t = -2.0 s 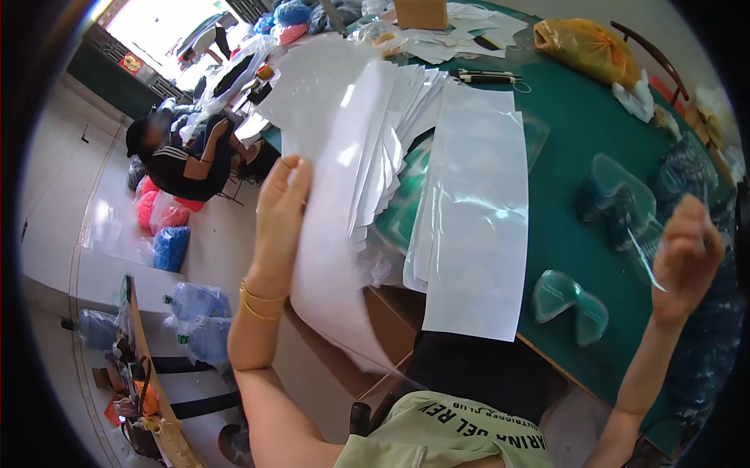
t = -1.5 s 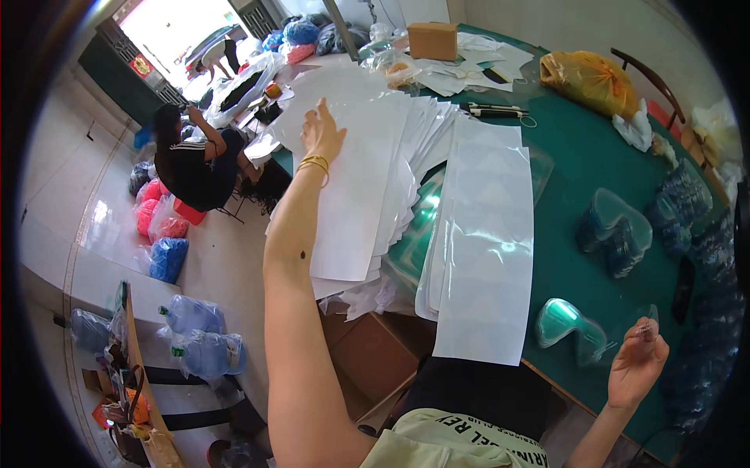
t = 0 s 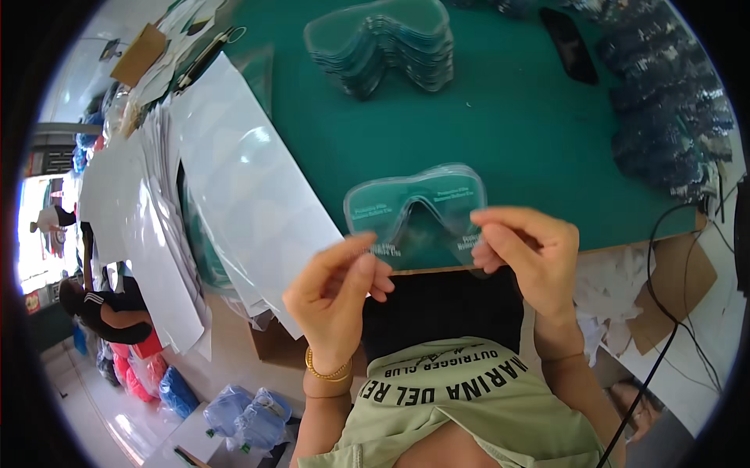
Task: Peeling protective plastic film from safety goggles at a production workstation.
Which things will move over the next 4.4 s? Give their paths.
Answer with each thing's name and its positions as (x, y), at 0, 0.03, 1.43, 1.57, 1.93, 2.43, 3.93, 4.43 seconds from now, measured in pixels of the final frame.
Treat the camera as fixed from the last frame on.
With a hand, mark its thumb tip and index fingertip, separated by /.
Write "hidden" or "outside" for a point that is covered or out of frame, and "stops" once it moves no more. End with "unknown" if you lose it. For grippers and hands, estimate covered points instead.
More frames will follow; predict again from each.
clear printed protective film: (422, 225) (418, 223) (410, 197) (412, 196) (412, 199) (411, 198) (411, 196) (421, 193)
left hand: (366, 261)/(373, 244) (364, 251)/(370, 234) (348, 213)/(329, 173) unknown
right hand: (492, 230)/(477, 229) (491, 219)/(477, 215) (468, 192)/(459, 182) (469, 192)/(460, 180) unknown

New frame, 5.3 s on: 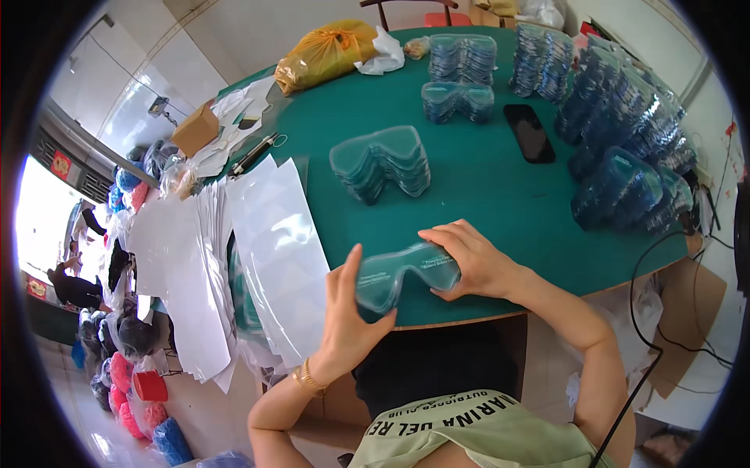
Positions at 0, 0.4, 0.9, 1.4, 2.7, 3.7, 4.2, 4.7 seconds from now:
white glossy backing sheet: (281, 257) (281, 257) (281, 257) (281, 257) (296, 269) (304, 266) (303, 276) (287, 265)
small stack of goggle lenses: (407, 269) (418, 198) (457, 71) (457, 80) (448, 79) (448, 79) (448, 79) hidden
clear printed protective film: (407, 263) (414, 194) (453, 69) (452, 79) hidden hidden hidden hidden
clear goggle lens: hidden hidden hidden (393, 147) (365, 180) (412, 283) stops
clear printed protective film: hidden hidden hidden hidden hidden (322, 340) (304, 327) (400, 322)
left hand: (392, 312)/(356, 246) (365, 207)/(372, 206) (424, 65)/(423, 72) (425, 75)/(419, 77) (293, 357)/(311, 371) (313, 364)/(316, 361) (296, 367)/(300, 364) (344, 367)/(307, 326)
right hand: (441, 286)/(424, 233) (451, 235)/(452, 145) (470, 187)/(463, 172) (467, 194)/(462, 177) (391, 184)/(379, 166) (312, 360)/(319, 354) (335, 314)/(337, 314) (416, 330)/(420, 323)

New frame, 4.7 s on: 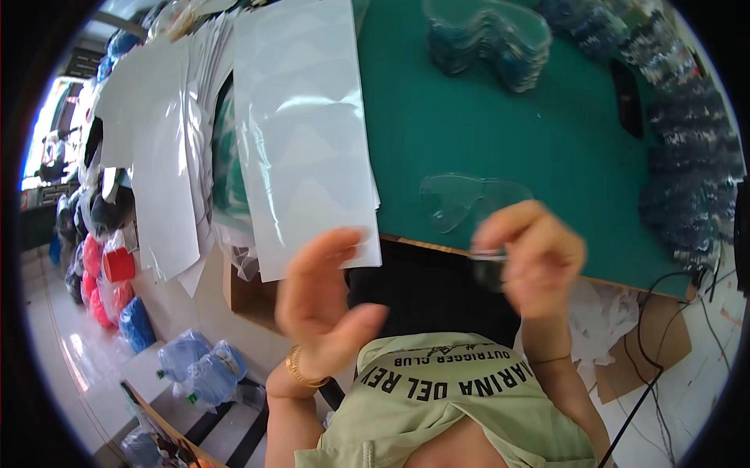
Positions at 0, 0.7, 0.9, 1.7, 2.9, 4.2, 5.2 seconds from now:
clear printed protective film: (490, 260) (474, 226) (488, 216) (481, 196) stops
left hand: (378, 301)/(331, 229) (416, 230)/(452, 184) (434, 230)/(448, 188) (433, 197)/(429, 178) (435, 195)/(426, 166) (467, 231)/(473, 193) (470, 241)/(475, 194)
right hand: (511, 280)/(521, 273) (508, 253)/(506, 220) (527, 230)/(528, 227) (510, 189)/(513, 192) (508, 191)/(513, 194) (510, 192)/(513, 182) (514, 201)/(518, 172)

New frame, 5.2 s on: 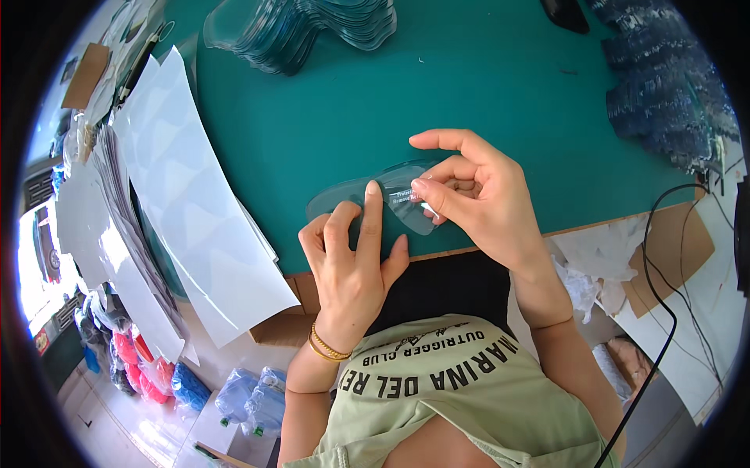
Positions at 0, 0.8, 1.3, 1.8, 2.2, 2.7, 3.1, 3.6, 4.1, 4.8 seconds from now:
white glossy backing sheet: (193, 201) (193, 201) (193, 201) (193, 201) (199, 203) (212, 233) (221, 231) (200, 233) (192, 216) (192, 216)
clear goggle lens: hidden hidden outside outside outside (372, 191) stops
clear printed protective film: hidden hidden hidden hidden hidden hidden hidden (254, 275) (555, 153) (365, 255)
left hand: (398, 238)/(376, 192) (408, 260)/(410, 208) (391, 251)/(341, 196) (242, 317)/(215, 308) (219, 320)/(232, 328) (251, 342)/(260, 327) (250, 323)/(257, 312) (258, 313)/(247, 335) (197, 347)/(169, 339) (299, 286)/(312, 230)
right hand: (419, 187)/(417, 145) (507, 151)/(497, 121) (417, 270)/(430, 166) outside outside (399, 200)/(381, 175) (294, 277)/(284, 266) (250, 306)/(258, 293) (616, 165)/(584, 101) (415, 263)/(405, 204)

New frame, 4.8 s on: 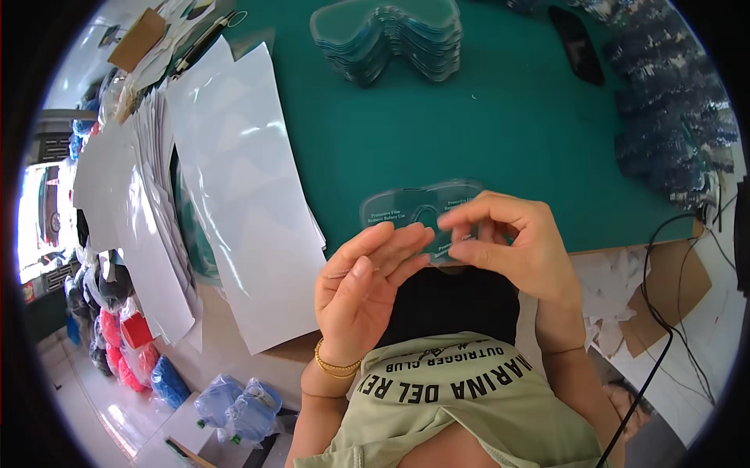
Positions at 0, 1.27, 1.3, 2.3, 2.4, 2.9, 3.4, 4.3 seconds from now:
clear printed protective film: (422, 243) (423, 205) stops
left hand: (358, 264)/(381, 214) (375, 213)/(365, 183) stops
right hand: (461, 256)/(457, 207) (459, 197)/(458, 193) stops

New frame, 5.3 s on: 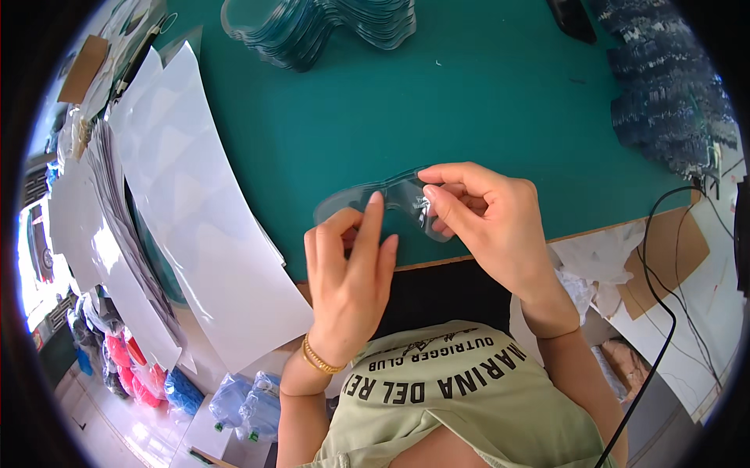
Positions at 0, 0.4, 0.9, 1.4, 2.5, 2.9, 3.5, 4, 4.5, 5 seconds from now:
white glossy backing sheet: (197, 211) (197, 211) (197, 211) (231, 248) (212, 240) (186, 238) stops
clear goggle lens: hidden outside outside (381, 193) (387, 200) stops
clear printed protective film: hidden hidden hidden hidden (236, 268) (484, 124) (392, 249) (388, 209) (388, 199) (386, 200)
left hand: (383, 242)/(372, 201) (440, 254)/(453, 202) (210, 322)/(188, 310) (275, 362)/(275, 341) (231, 303)/(227, 315) (184, 315)/(159, 302) (313, 277)/(332, 224) (324, 230)/(333, 212) (335, 223)/(327, 192) (338, 223)/(322, 182)
right hand: (430, 196)/(429, 178) (499, 111)/(489, 86) outside (418, 191)/(402, 163) (230, 298)/(235, 285) (620, 131)/(575, 88) (422, 291)/(411, 175) (440, 192)/(439, 191) (430, 183)/(437, 184) (428, 185)/(433, 184)

